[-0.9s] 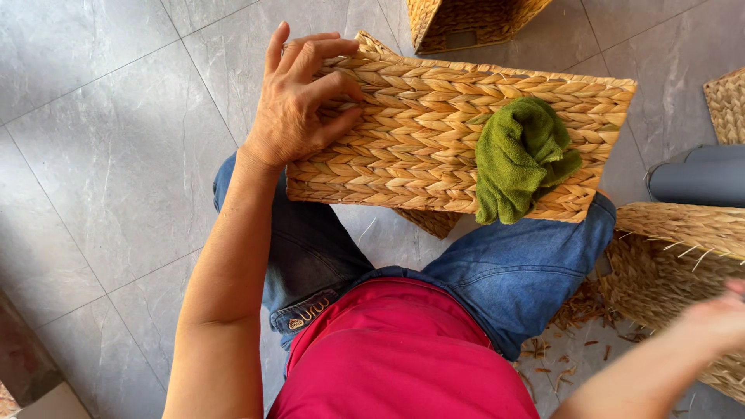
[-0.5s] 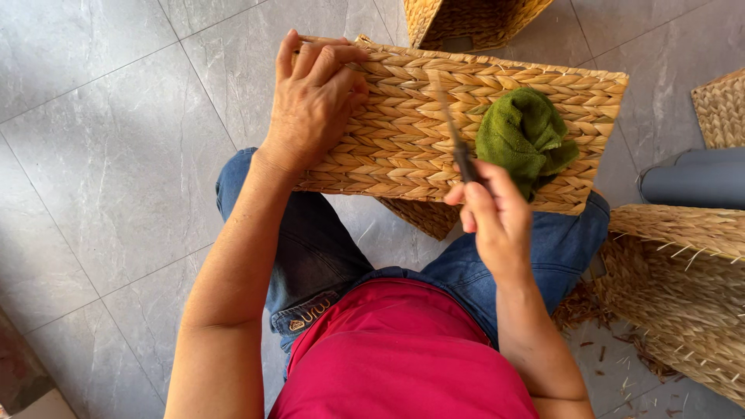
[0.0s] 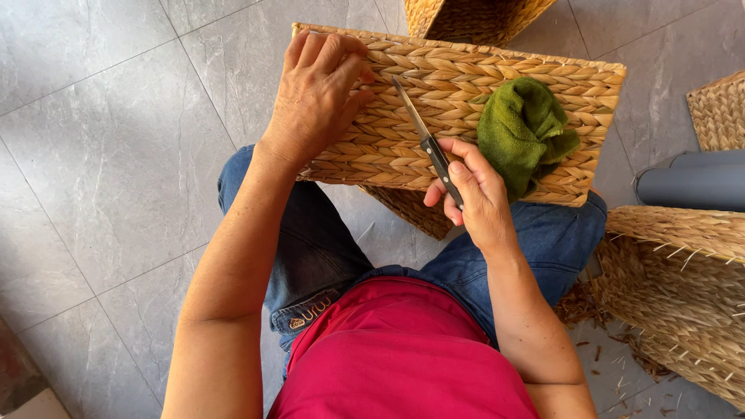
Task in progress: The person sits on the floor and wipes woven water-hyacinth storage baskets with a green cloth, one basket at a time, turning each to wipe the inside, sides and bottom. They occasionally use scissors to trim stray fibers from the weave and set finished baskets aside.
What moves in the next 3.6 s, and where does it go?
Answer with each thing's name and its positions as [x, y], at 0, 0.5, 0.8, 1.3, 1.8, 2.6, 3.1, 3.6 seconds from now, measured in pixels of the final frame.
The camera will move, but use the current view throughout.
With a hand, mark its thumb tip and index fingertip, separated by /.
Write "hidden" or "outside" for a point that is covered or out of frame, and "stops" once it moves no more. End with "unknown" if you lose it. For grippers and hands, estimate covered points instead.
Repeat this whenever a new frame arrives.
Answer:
rectangular woven water-hyacinth basket: [452, 115] [450, 117] [448, 117] [449, 116] [451, 119] [404, 100] [444, 104] [446, 105]
small black-handled knife: [427, 141] [426, 130] [416, 134] [407, 123] [467, 123] hidden hidden hidden
left hand: [366, 89]/[359, 78] [365, 72]/[361, 65] [367, 69]/[363, 64] [369, 66]/[362, 62] [331, 31]/[326, 33] [249, 7]/[248, 7] [285, 34]/[301, 31] [307, 38]/[316, 19]
right hand: [456, 160]/[437, 143] [442, 154]/[430, 137] [431, 154]/[420, 136] [424, 141]/[410, 125] [488, 152]/[469, 126] unknown

